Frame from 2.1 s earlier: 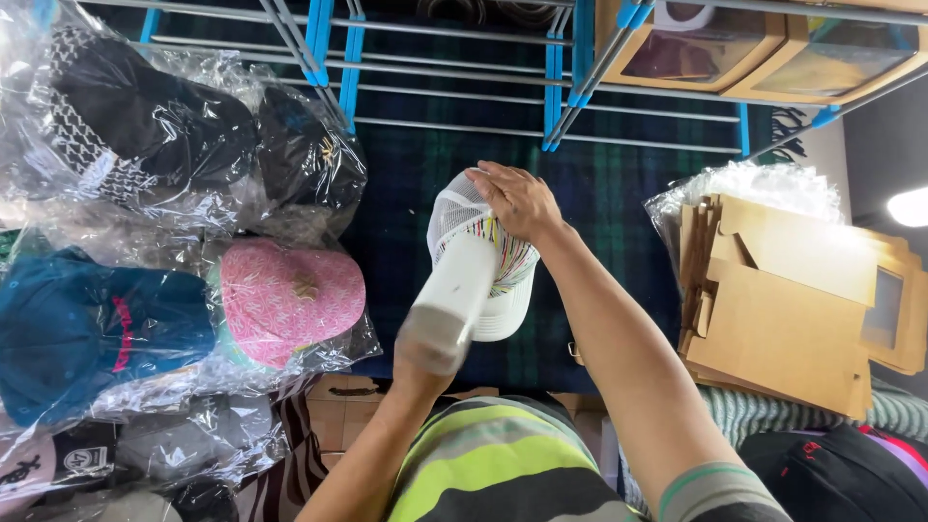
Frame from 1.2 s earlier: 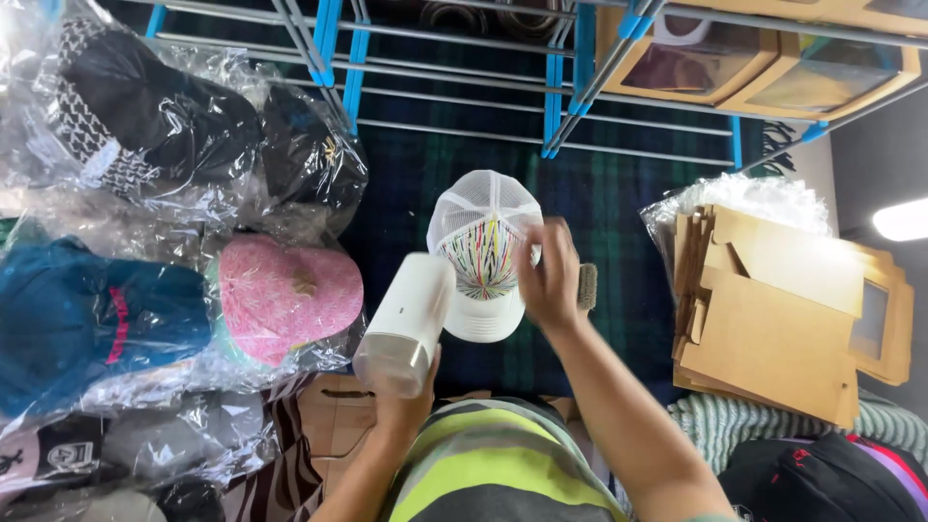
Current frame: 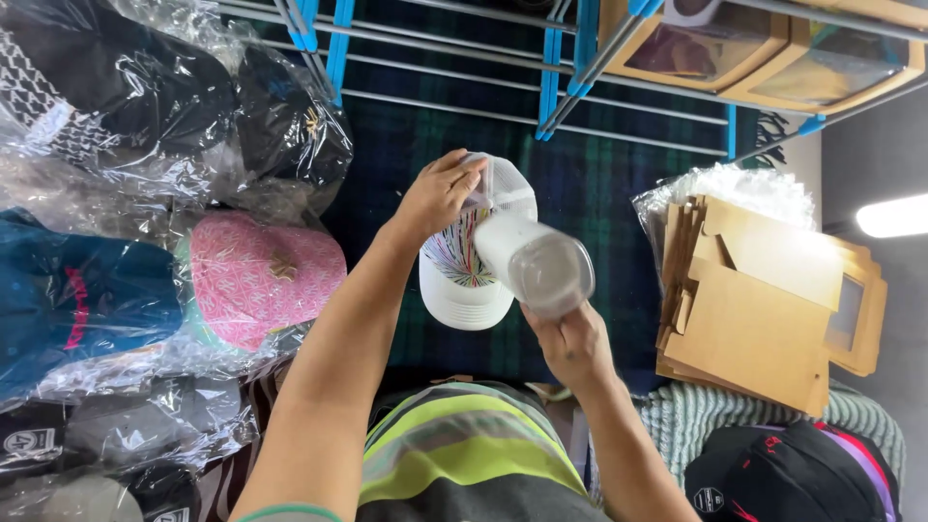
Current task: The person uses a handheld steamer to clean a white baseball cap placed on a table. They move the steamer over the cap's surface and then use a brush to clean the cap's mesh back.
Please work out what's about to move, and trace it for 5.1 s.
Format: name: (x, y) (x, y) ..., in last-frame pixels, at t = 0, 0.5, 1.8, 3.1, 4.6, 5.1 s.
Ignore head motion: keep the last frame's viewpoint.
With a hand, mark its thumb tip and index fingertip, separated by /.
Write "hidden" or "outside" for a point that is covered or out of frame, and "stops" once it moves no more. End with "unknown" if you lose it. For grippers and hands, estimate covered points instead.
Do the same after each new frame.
white handheld steamer: (534, 262) (551, 292) (466, 327) (495, 331) (556, 312) (420, 294)
left hand: (468, 174)/(484, 161) (471, 174)/(485, 161) (425, 278)/(434, 275) (418, 277)/(429, 277) (417, 282)/(427, 278) (419, 285)/(426, 280)
right hand: (525, 300)/(544, 317) (545, 322)/(562, 321) (498, 344)/(502, 330) (511, 368)/(519, 350) (559, 347)/(575, 327) (440, 331)/(459, 304)

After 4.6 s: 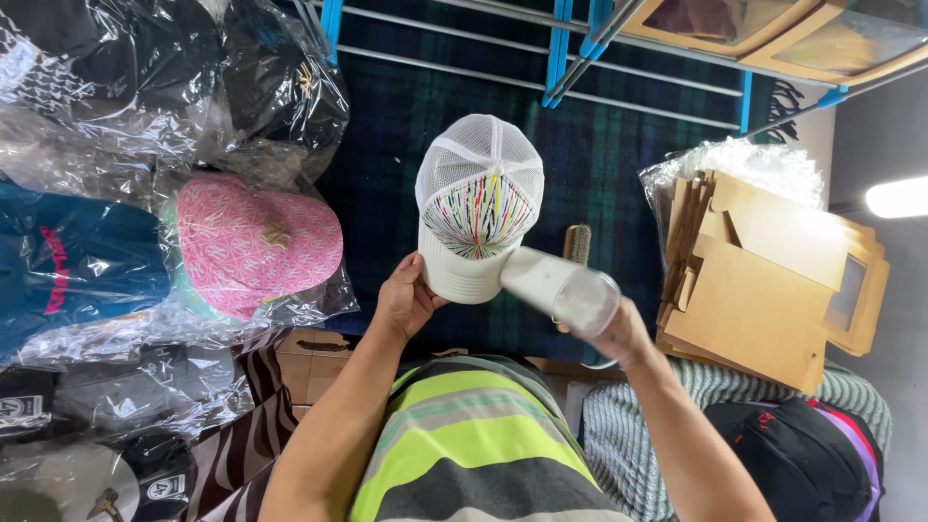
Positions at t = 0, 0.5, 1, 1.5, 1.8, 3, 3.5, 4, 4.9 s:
white handheld steamer: (560, 290) (420, 268) (593, 201) (603, 139) (594, 197) (592, 204) (552, 144) (429, 98) (571, 75)
left hand: (416, 256)/(426, 252) (418, 259)/(425, 254) (467, 150)/(462, 124) (465, 130)/(465, 114) (466, 134)/(466, 117) (471, 137)/(464, 116) (550, 197)/(504, 135) (425, 147)/(400, 118) (550, 103)/(526, 86)
right hand: (561, 325)/(578, 305) (440, 306)/(460, 280) (583, 235)/(595, 234) (617, 157)/(609, 178) (598, 236)/(593, 246) (601, 222)/(589, 239) (494, 207)/(520, 189) (465, 183)/(527, 139) (461, 176)/(561, 152)

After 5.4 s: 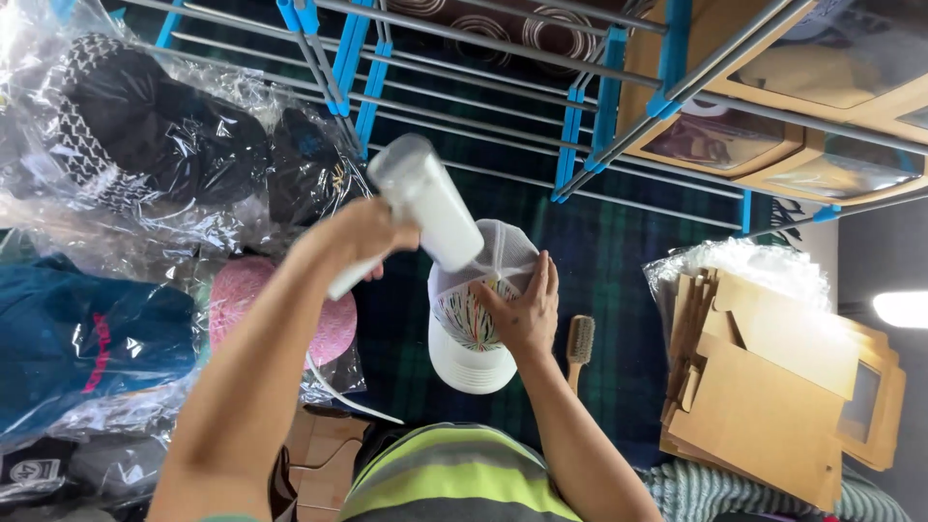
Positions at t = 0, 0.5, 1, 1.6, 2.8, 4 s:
white handheld steamer: (428, 203) (445, 245) (384, 269) (439, 189) (419, 237) (580, 203)
wooden brush: (577, 354) (577, 354) (577, 354) (577, 354) (584, 307) (574, 297)
left hand: (403, 237)/(390, 232) (440, 289)/(412, 267) (389, 298)/(378, 313) (428, 229)/(415, 210) (410, 277)/(401, 283) (564, 227)/(542, 208)
right hand: (471, 284)/(548, 253) (487, 276)/(545, 249) (486, 275)/(546, 250) (484, 277)/(543, 250) (580, 335)/(589, 330) (578, 321)/(574, 314)

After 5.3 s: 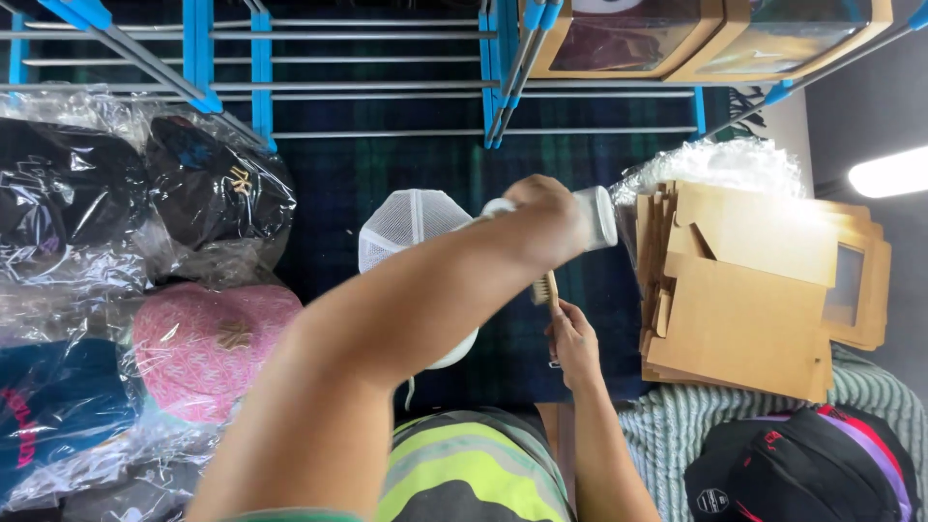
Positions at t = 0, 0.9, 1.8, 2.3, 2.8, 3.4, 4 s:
white handheld steamer: (580, 222) (571, 189) (591, 236) (515, 138) (411, 183) (410, 179) (296, 213)
wooden brush: (548, 294) (551, 299) (560, 294) (504, 270) (504, 217) (494, 228) (414, 241)
left hand: (545, 231)/(543, 229) (527, 201)/(524, 187) (558, 252)/(547, 232) (489, 160)/(482, 143) (391, 236)/(356, 208) (385, 228)/(363, 210) (301, 247)/(287, 243)
right hand: (558, 307)/(553, 303) (561, 327)/(557, 316) (566, 308)/(559, 303) (524, 297)/(520, 276) (525, 238)/(525, 231) (518, 253)/(519, 246) (470, 251)/(463, 231)

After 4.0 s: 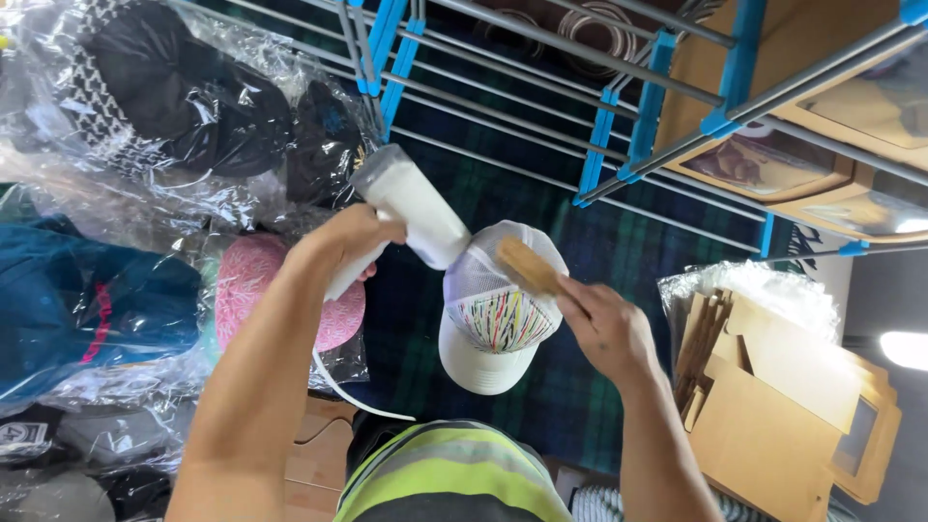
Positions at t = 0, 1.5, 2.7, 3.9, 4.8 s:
white handheld steamer: (410, 207) (402, 225) (466, 262) (338, 298) (395, 219)
wooden brush: (535, 273) (579, 229) (563, 231) (442, 235) (587, 261)
left hand: (410, 241)/(384, 231) (401, 256)/(394, 258) (441, 302)/(418, 281) (347, 342)/(340, 353) (395, 243)/(383, 243)
right hand: (561, 295)/(558, 274) (590, 259)/(587, 248) (574, 262)/(581, 247) (456, 210)/(464, 216) (595, 286)/(590, 280)

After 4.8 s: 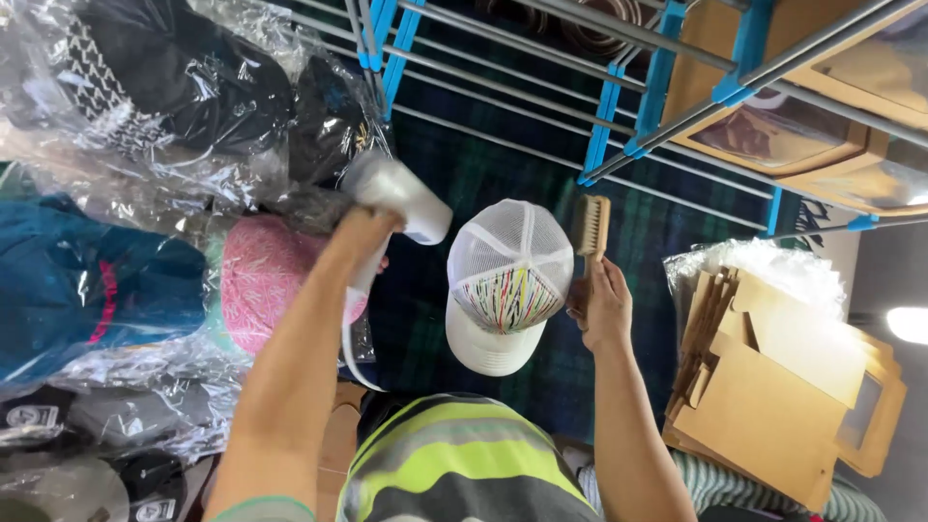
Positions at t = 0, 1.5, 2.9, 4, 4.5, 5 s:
white handheld steamer: (397, 199) (413, 313) (393, 237) (510, 291) (422, 330) (421, 329)
wooden brush: (593, 236) (615, 318) stops
left hand: (398, 223)/(386, 224) (422, 354)/(404, 322) (424, 287)/(404, 257) (468, 326)/(459, 313) (455, 358)/(449, 369) (459, 356)/(457, 361)
right hand: (601, 262)/(595, 256) (518, 247)/(514, 224) (571, 260)/(553, 254) (525, 222)/(518, 203) stops

